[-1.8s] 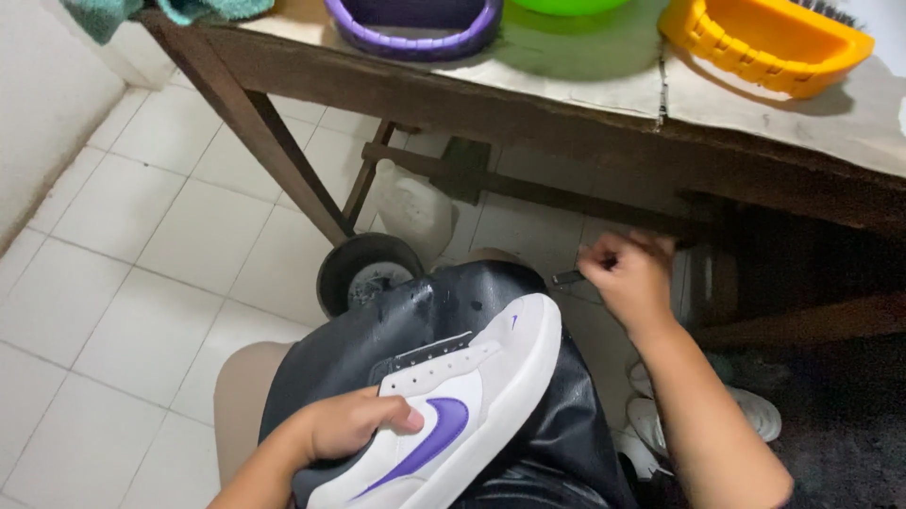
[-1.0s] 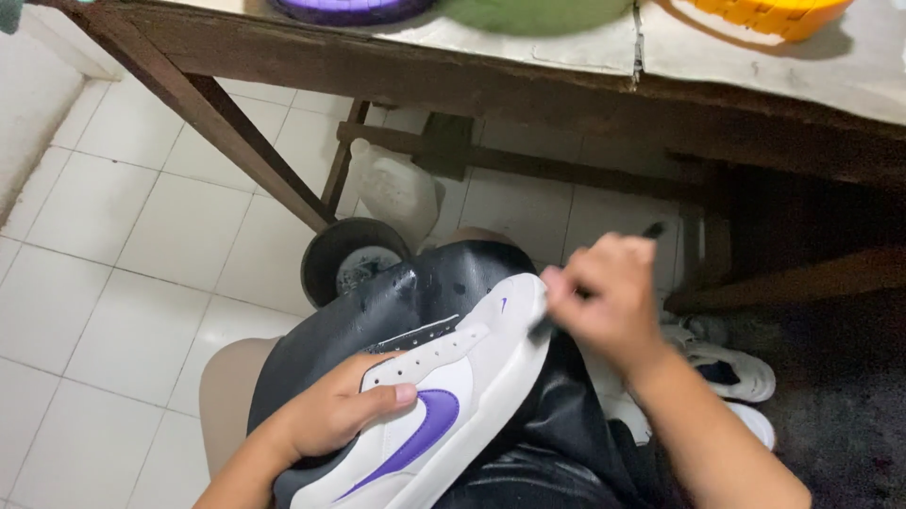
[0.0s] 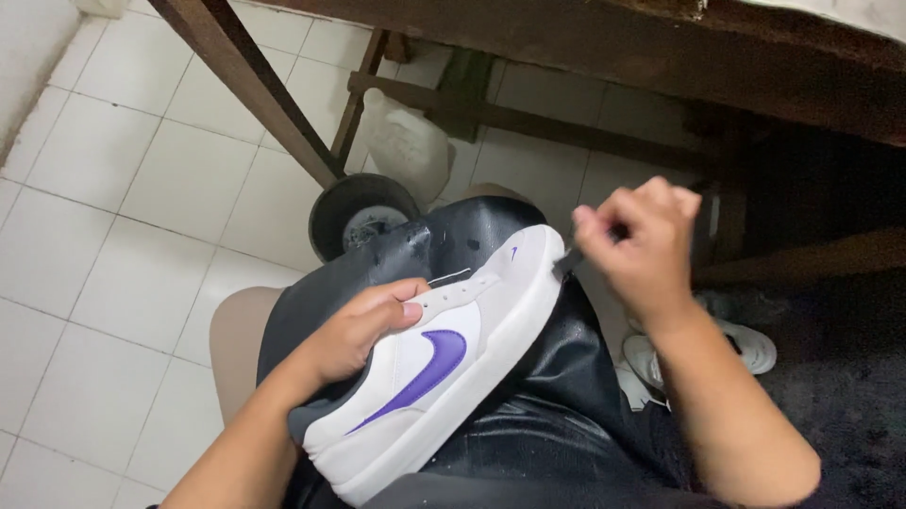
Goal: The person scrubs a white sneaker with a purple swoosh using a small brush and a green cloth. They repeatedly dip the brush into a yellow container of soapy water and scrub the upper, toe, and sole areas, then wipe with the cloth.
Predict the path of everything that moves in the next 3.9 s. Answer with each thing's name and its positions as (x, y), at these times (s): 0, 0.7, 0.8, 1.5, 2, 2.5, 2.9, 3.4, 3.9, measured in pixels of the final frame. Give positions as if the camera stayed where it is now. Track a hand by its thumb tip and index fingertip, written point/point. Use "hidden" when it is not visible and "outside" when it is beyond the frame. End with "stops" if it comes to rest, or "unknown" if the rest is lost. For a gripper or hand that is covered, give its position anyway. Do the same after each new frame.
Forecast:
small black toothbrush: (612, 238) (569, 308) (595, 280) (614, 247) (617, 237) (596, 249) (613, 206) (605, 226) (588, 234)
left hand: (415, 313)/(443, 308) (424, 317)/(425, 334) stops
right hand: (578, 217)/(606, 237) (506, 304)/(544, 332) (552, 263)/(588, 302) (583, 224)/(604, 255) (576, 226)/(599, 256) (547, 245)/(575, 266) (576, 192)/(595, 219) (563, 219)/(588, 242) (548, 236)/(576, 251)

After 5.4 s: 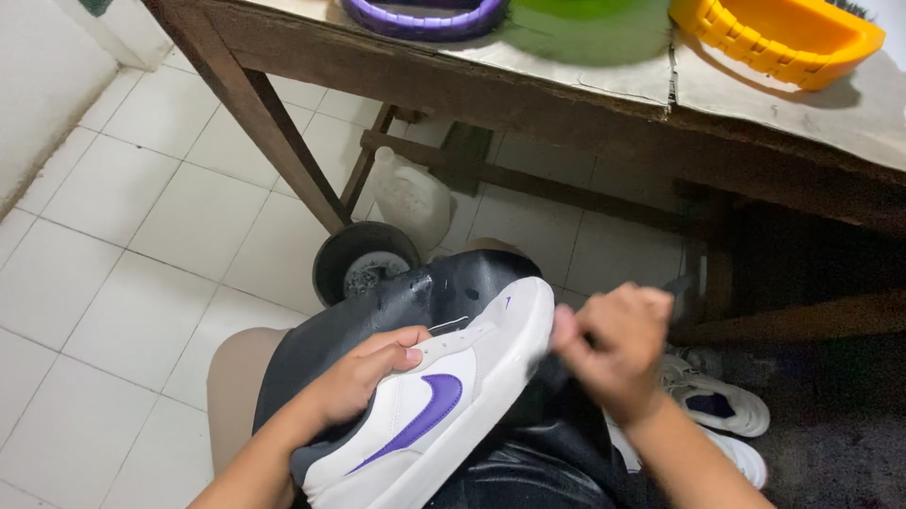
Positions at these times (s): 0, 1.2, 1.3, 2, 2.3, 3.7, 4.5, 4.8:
white sneaker with purple swoosh: (436, 396) (427, 392) (429, 395) (439, 399) (441, 393) (445, 397) (332, 433) (341, 396)
small black toothbrush: (602, 325) (573, 340) (607, 289) (629, 294) (626, 276) (621, 281) (456, 353) (461, 326)
left hand: (418, 355)/(418, 371) (409, 351)/(411, 363) (409, 352)/(413, 366) (416, 353)/(415, 367) (418, 352)/(419, 366) (427, 370)/(429, 369) (300, 478)/(327, 331) (335, 457)/(375, 262)
right hand: (561, 311)/(584, 345) (523, 334)/(546, 361) (576, 267)/(589, 296) (577, 277)/(595, 304) (586, 254)/(601, 278) (585, 269)/(593, 268) (415, 391)/(388, 320) (411, 363)/(421, 293)

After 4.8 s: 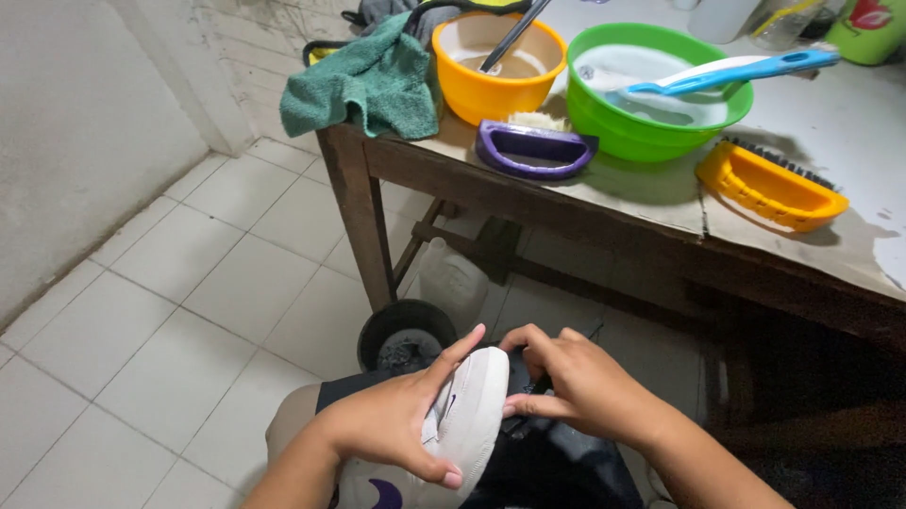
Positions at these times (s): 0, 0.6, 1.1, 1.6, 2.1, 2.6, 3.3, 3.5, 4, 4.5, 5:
white sneaker with purple swoosh: (446, 438) (460, 427) (416, 345) (386, 300) (412, 432) (418, 443) (412, 426) (417, 427) (409, 430) stops
small black toothbrush: (541, 387) (570, 379) (568, 20) outside (500, 279) (551, 307) (505, 354) (510, 303) (492, 326) stops
left hand: (457, 483)/(478, 329) (472, 495)/(475, 333) (436, 386)/(384, 205) (400, 333)/(352, 155) outside/(430, 343) (422, 498)/(434, 371) (415, 478)/(422, 363) (421, 475)/(432, 366) (421, 453)/(429, 364) (416, 448)/(429, 359) (419, 452)/(429, 347)
right hand: (500, 416)/(505, 358) (547, 425)/(542, 398) (552, 42)/(526, 58) outside/(549, 7) (475, 288)/(469, 281) (490, 347)/(505, 331) (458, 412)/(469, 393) (477, 323)/(488, 324) (464, 347)/(469, 349) stops

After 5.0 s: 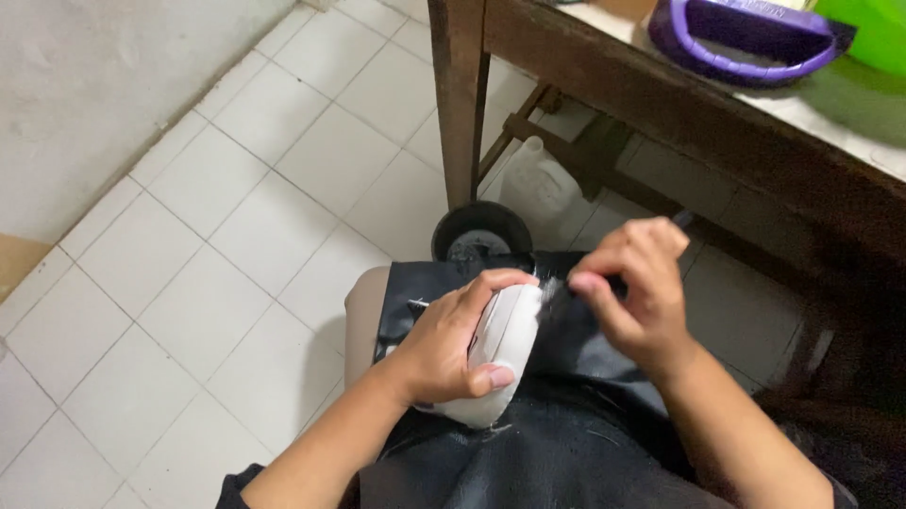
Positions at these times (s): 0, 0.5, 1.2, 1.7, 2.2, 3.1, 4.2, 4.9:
white sneaker with purple swoosh: (495, 353) (502, 354) (502, 356) (498, 356) (495, 359) (507, 369) stops
small black toothbrush: (612, 264) (603, 262) (600, 270) (608, 247) (594, 270) (656, 228) (654, 240) (590, 303)
left hand: (508, 384)/(529, 274) (512, 387)/(529, 274) (511, 385)/(525, 291) (509, 386)/(524, 292) (524, 383)/(526, 293) (522, 405)/(527, 303) (517, 407)/(532, 304) (512, 419)/(519, 304)
right hand: (572, 283)/(575, 279) (573, 272)/(576, 276) (568, 269)/(580, 285) (543, 271)/(591, 279) (518, 299)/(579, 305) (565, 213)/(620, 259) (587, 224)/(634, 260) (545, 291)/(590, 317)

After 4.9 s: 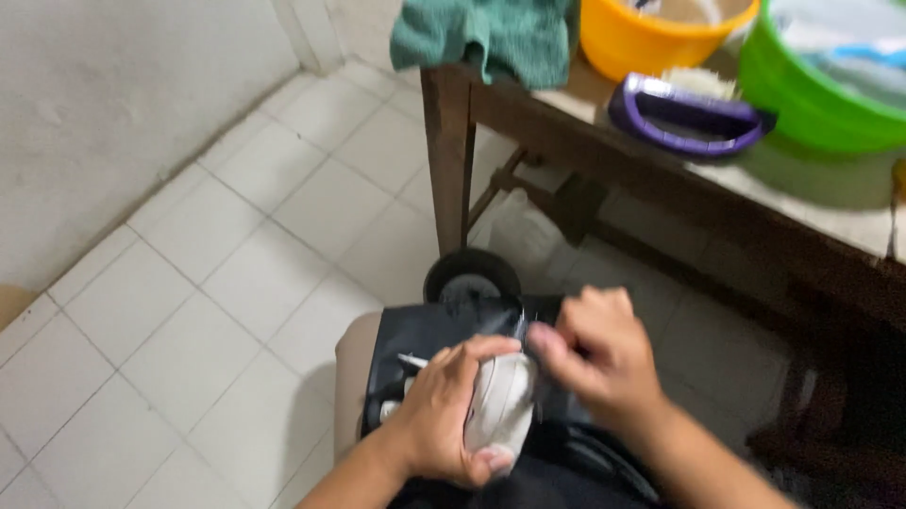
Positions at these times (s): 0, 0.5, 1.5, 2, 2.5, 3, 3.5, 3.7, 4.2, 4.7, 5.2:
white sneaker with purple swoosh: (497, 413) (498, 418) (501, 420) (497, 418) (495, 417) (496, 404) (501, 407) (502, 417) (500, 407) (498, 406) (481, 382)
small black toothbrush: (573, 346) (575, 365) (574, 320) (566, 332) (563, 364) (561, 386) (578, 334) (572, 342) (578, 324) (575, 348) (614, 301)
left hand: (504, 460)/(509, 347) (509, 477)/(502, 348) (511, 472)/(499, 336) (506, 475)/(486, 337) (504, 475)/(485, 336) (506, 453)/(489, 326) (512, 463)/(497, 336) (520, 471)/(500, 339) (511, 454)/(495, 327) (514, 455)/(496, 326) (504, 447)/(479, 296)
right hand: (532, 335)/(574, 360) (535, 337)/(575, 372) (541, 308)/(576, 331) (547, 310)/(574, 341) (551, 337)/(579, 372) (541, 365)/(570, 395) (532, 326)/(572, 348) (524, 341)/(569, 364) (531, 325)/(570, 346) (524, 338)/(565, 366) (544, 295)/(574, 300)

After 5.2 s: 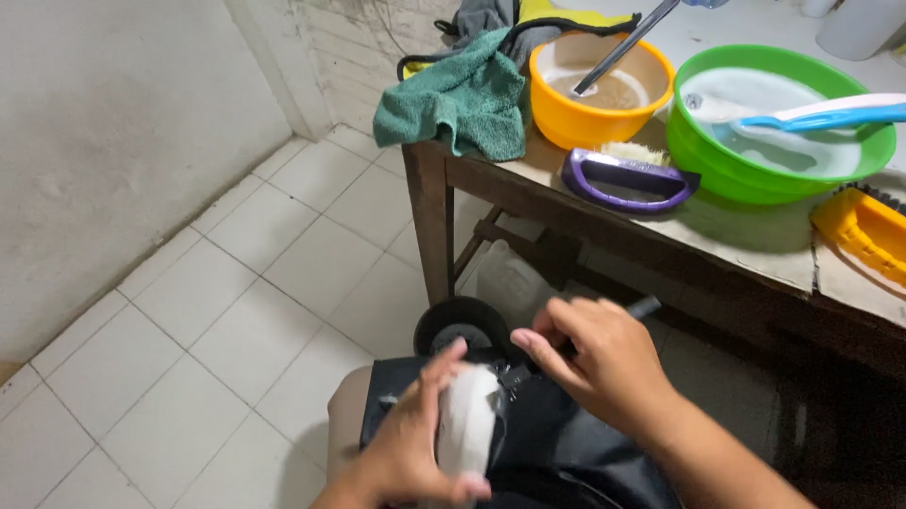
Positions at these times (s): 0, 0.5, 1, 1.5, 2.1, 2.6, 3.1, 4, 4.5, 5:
white sneaker with purple swoosh: (464, 428) (451, 278) (448, 280) (398, 346) (400, 461) (429, 451) (410, 429) (432, 453) (453, 474) (451, 436)
small black toothbrush: (578, 344) (676, 63) (625, 65) (625, 65) (625, 65) (625, 65) (625, 65) (625, 65) hidden hidden
green cloth: (456, 103) (456, 103) (455, 87) outside (406, 371) (479, 404) (447, 373) (440, 400) (441, 425) (453, 363)
left hand: (488, 493)/(460, 345) (486, 283)/(375, 148) (485, 263)/(385, 137) (439, 321)/(345, 193) (392, 459)/(374, 310) (431, 381)/(468, 364) (391, 381)/(414, 319) (419, 481)/(435, 365) outside/(453, 384) (484, 497)/(431, 342)
right hand: (517, 341)/(545, 344) (613, 74)/(624, 73) outside/(515, 0) (889, 11)/outside (432, 421)/(408, 393) (498, 447)/(484, 428) (470, 402)/(445, 383) (493, 425)/(457, 420) (505, 457)/(455, 451) (495, 397)/(461, 383)

